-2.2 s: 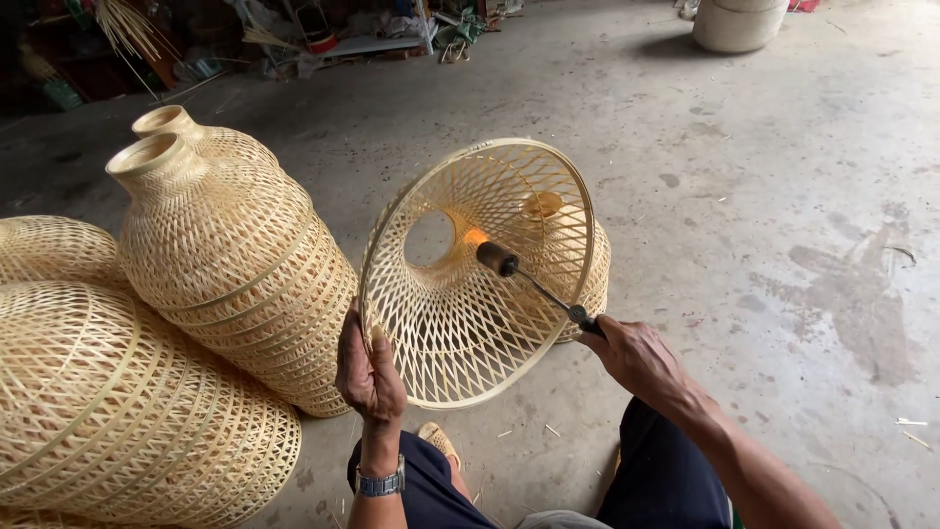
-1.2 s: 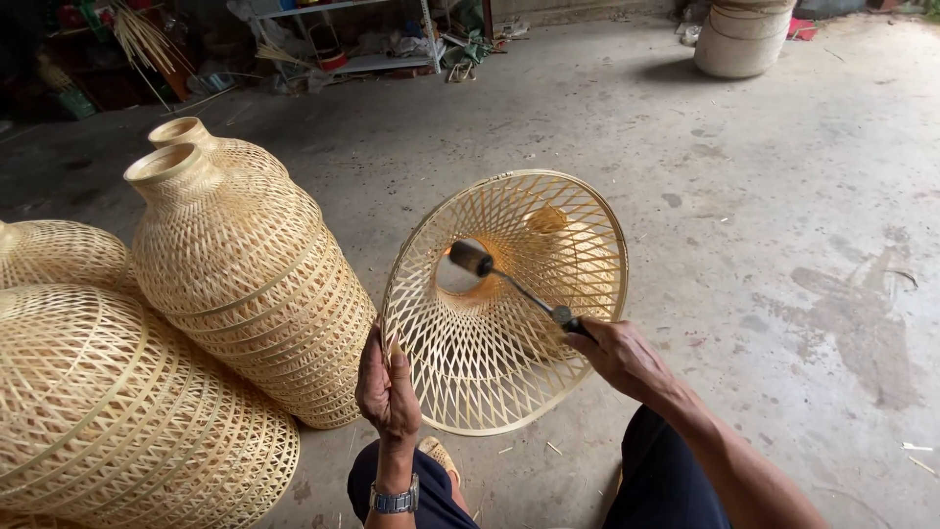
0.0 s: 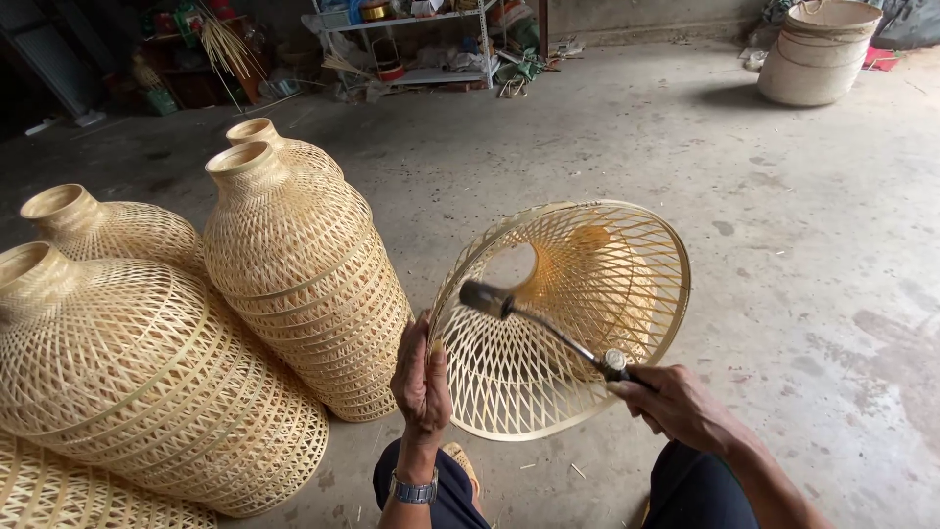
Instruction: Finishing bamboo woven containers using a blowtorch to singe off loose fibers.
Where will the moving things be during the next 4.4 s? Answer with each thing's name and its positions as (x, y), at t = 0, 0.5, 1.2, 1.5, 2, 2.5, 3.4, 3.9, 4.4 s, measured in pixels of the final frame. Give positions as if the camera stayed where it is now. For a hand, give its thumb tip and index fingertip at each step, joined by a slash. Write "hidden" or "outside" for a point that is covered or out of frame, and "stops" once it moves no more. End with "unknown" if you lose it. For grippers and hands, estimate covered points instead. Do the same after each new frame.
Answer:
gas blowtorch: (566, 341) (592, 400) (664, 331) (635, 321) (602, 317) (573, 350) (654, 365) (635, 308) (576, 326)
woven bamboo bell-shaped container: (552, 317) (507, 265) (494, 297) (522, 318) (560, 342) (549, 326) (492, 280) (510, 303) (531, 318)
left hand: (435, 350)/(427, 319) (395, 325)/(380, 298) (396, 345)/(378, 322) (411, 351)/(399, 324) (432, 354)/(425, 327) (426, 348)/(418, 320) (388, 333)/(370, 307) (401, 342)/(386, 314) (421, 349)/(407, 318)
right hand: (616, 384)/(632, 409) (644, 439)/(660, 455) (696, 394)/(705, 404) (666, 380)/(680, 390) (634, 377)/(643, 373) (612, 406)/(621, 398) (693, 422)/(699, 423) (660, 372)/(681, 383) (604, 375)/(625, 380)

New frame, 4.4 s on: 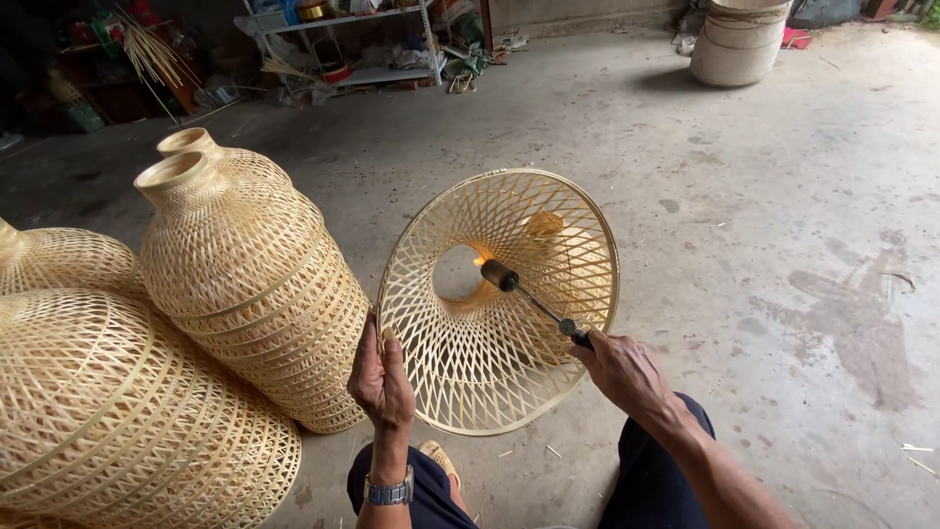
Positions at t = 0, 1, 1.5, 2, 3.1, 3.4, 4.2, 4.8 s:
gas blowtorch: (540, 306) (635, 319) (659, 283) (668, 237) (601, 389) (594, 372) (529, 366) (528, 366)
woven bamboo bell-shaped container: (495, 301) (489, 334) (477, 325) (492, 336) (378, 291) (393, 303) (415, 320) (418, 346)
left hand: (388, 343)/(371, 314) (384, 365)/(373, 343) (359, 377)/(352, 358) (338, 474)/(335, 429) outside/(312, 517) (317, 437)/(322, 410) (326, 344)/(338, 326) (336, 354)/(346, 357)
right hand: (571, 350)/(591, 353) (661, 380)/(663, 380) (650, 347)/(664, 364) (654, 308)/(658, 308) (661, 426)/(667, 428) (645, 420)/(655, 420) (567, 398)/(584, 393) (573, 395)/(588, 385)

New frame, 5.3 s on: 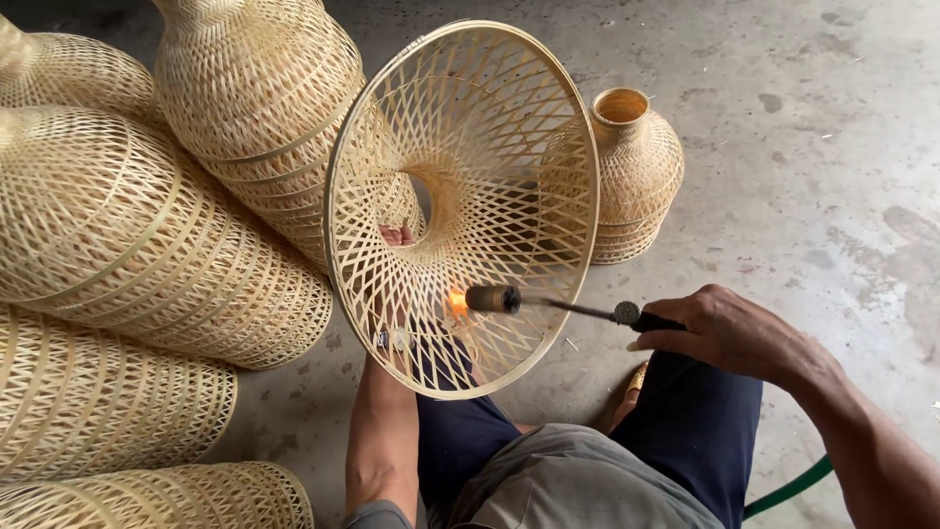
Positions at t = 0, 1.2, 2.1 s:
gas blowtorch: (577, 309) (690, 306) (670, 314)
woven bamboo bell-shaped container: (460, 210) (476, 198) (482, 198)
left hand: (378, 231)/(383, 226) (417, 243)/(421, 245) (404, 247)/(412, 260)
right hand: (633, 339)/(634, 327) (729, 370)/(748, 391) (715, 380)/(725, 396)

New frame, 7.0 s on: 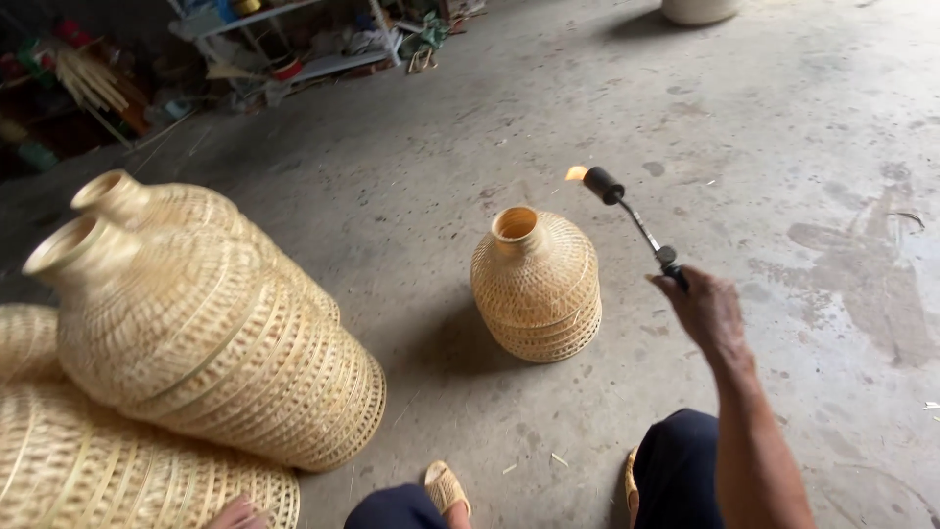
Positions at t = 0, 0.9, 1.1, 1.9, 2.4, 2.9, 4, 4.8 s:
gas blowtorch: (643, 231) (615, 211) (616, 206) (677, 180) (610, 216) (585, 237) (518, 247) (567, 251)
woven bamboo bell-shaped container: (532, 267) (521, 232) (519, 230) (554, 131) (502, 144) (415, 168) (384, 223) (361, 179)
left hand: (269, 517)/(263, 492) (509, 241)/(493, 231) (499, 236)/(493, 231) (528, 170)/(526, 169) (487, 207)/(492, 206) (449, 233)/(446, 237) (432, 262)/(433, 269) (380, 293)/(377, 280)
right hand: (655, 283)/(672, 290) (626, 247)/(640, 251) (628, 241)/(641, 246) (688, 217)/(699, 223) (652, 261)/(667, 262) (631, 291)/(636, 281) (577, 295)/(577, 266) (627, 297)/(625, 298)

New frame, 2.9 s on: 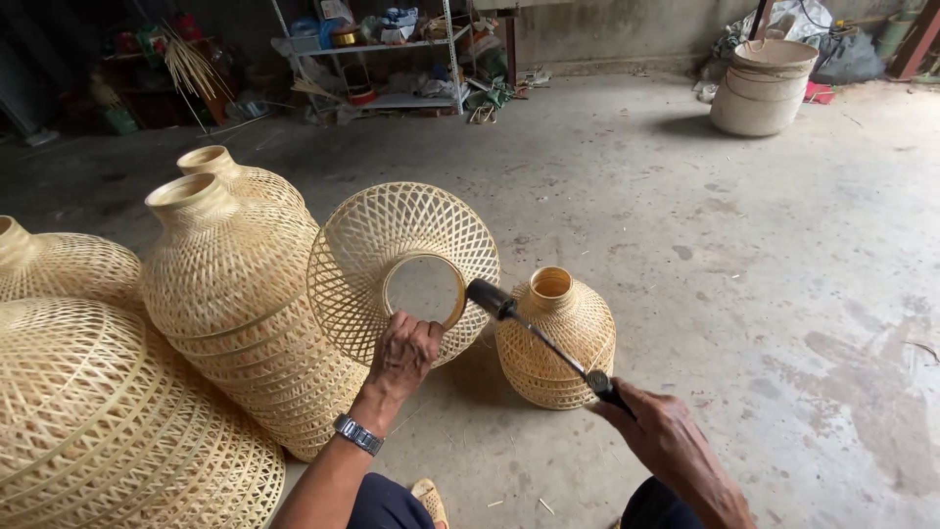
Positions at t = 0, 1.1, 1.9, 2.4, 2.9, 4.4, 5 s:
gas blowtorch: (557, 350) (493, 354) (540, 361) (531, 354) (483, 307) (483, 403) (525, 406)
woven bamboo bell-shaped container: (405, 273) (370, 321) (354, 284) (367, 304) (475, 357) (415, 367) (365, 344)
left hand: (431, 331)/(428, 335) (412, 358)/(413, 364) (358, 387)/(356, 373) (363, 401)/(364, 388) (448, 430)/(444, 429) (423, 397)/(414, 397) (389, 405)/(363, 391)
right hand: (597, 408)/(604, 398) (546, 408)/(548, 378) (593, 413)/(593, 413) (580, 408)/(585, 404) (504, 391)/(542, 365) (532, 461)/(536, 437) (577, 455)/(585, 459)

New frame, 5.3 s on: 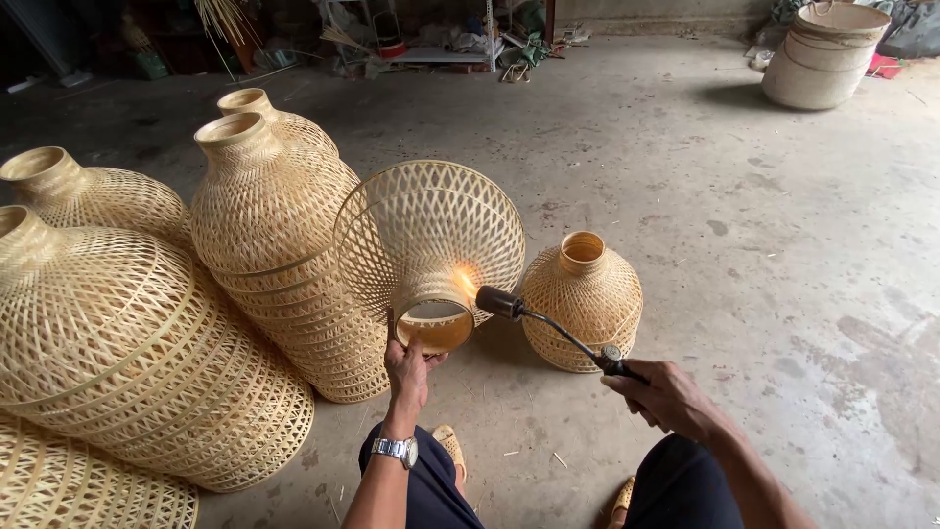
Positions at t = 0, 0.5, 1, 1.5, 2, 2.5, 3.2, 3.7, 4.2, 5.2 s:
gas blowtorch: (567, 335) (553, 329) (545, 329) (521, 349) (570, 365) (612, 344) (614, 364) (584, 362) (642, 296) (763, 286)
woven bamboo bell-shaped container: (429, 254) (409, 265) (422, 275) (450, 288) (435, 291) (452, 287) (440, 289) (440, 286) (447, 285) (426, 272)
left hand: (418, 330)/(406, 313) (424, 332)/(401, 302) (431, 334)/(429, 332) (447, 337)/(442, 323) (422, 342)/(425, 332) (413, 349)/(415, 344) (394, 361)/(396, 352) (395, 359)/(395, 347) (394, 359)/(394, 348) (381, 397)/(383, 370)
right hand: (608, 378)/(625, 403) (597, 379)/(602, 384) (591, 382)/(606, 370) (557, 397)/(573, 386) (611, 417)/(624, 419) (632, 394)/(650, 405) (638, 413)/(653, 433) (623, 410)/(632, 421) (661, 360)/(657, 354) (757, 367)/(754, 383)

